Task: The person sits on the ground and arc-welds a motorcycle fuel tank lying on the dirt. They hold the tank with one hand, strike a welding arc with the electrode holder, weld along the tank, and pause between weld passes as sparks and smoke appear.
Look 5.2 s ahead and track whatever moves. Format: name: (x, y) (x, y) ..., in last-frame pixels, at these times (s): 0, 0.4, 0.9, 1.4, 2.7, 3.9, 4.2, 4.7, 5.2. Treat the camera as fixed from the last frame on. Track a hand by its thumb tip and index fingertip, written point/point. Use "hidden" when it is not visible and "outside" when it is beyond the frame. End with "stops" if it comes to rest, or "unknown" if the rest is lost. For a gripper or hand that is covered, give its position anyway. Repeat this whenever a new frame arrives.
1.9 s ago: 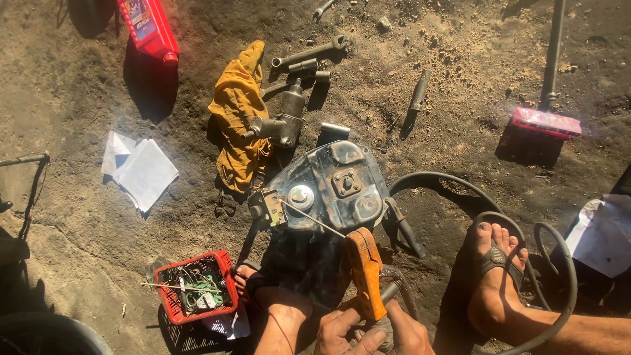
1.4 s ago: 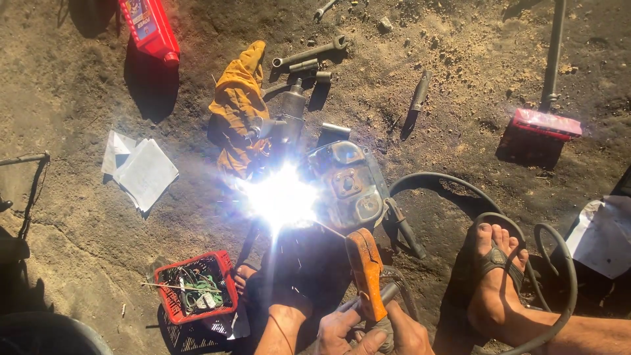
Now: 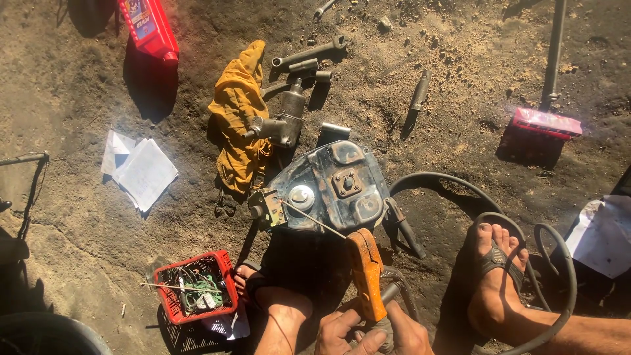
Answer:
orange welding electrode holder with rod: (367, 276) (366, 276) (370, 279) (380, 261) (377, 280) (371, 277) stops
left hand: (378, 338)/(369, 309) (380, 336)/(374, 306) (377, 341)/(363, 317) (362, 336)/(362, 286) (377, 346)/(366, 315) (378, 341)/(377, 307) (378, 341)/(377, 309) (375, 344)/(353, 315) (374, 343)/(359, 316)

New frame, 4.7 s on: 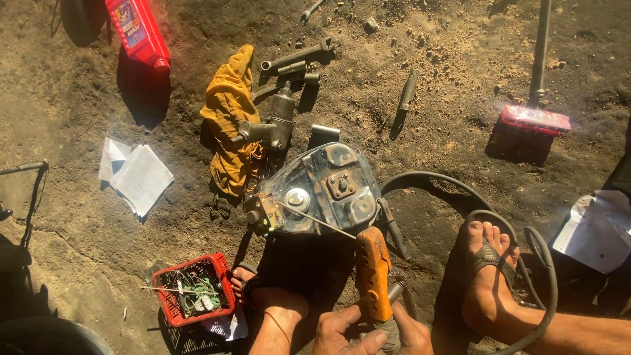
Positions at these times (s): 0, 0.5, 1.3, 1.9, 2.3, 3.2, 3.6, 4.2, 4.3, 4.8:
left hand: (376, 338)/(354, 311) (375, 337)/(359, 311) (376, 341)/(360, 314) (374, 340)/(357, 313) (374, 340)/(358, 312) (378, 342)/(379, 311) (374, 338)/(355, 308) (381, 346)/(379, 313) (378, 341)/(369, 310) (379, 341)/(377, 308)

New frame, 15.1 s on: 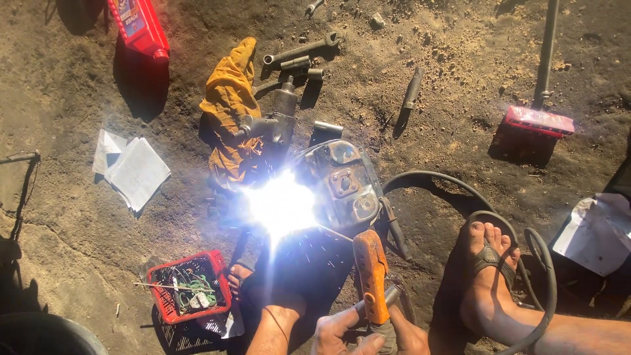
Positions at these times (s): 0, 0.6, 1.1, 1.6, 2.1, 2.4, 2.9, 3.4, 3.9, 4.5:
left hand: (374, 337)/(362, 302) (378, 340)/(376, 309) (378, 340)/(374, 307) (377, 338)/(374, 307) (377, 340)/(378, 308) stops

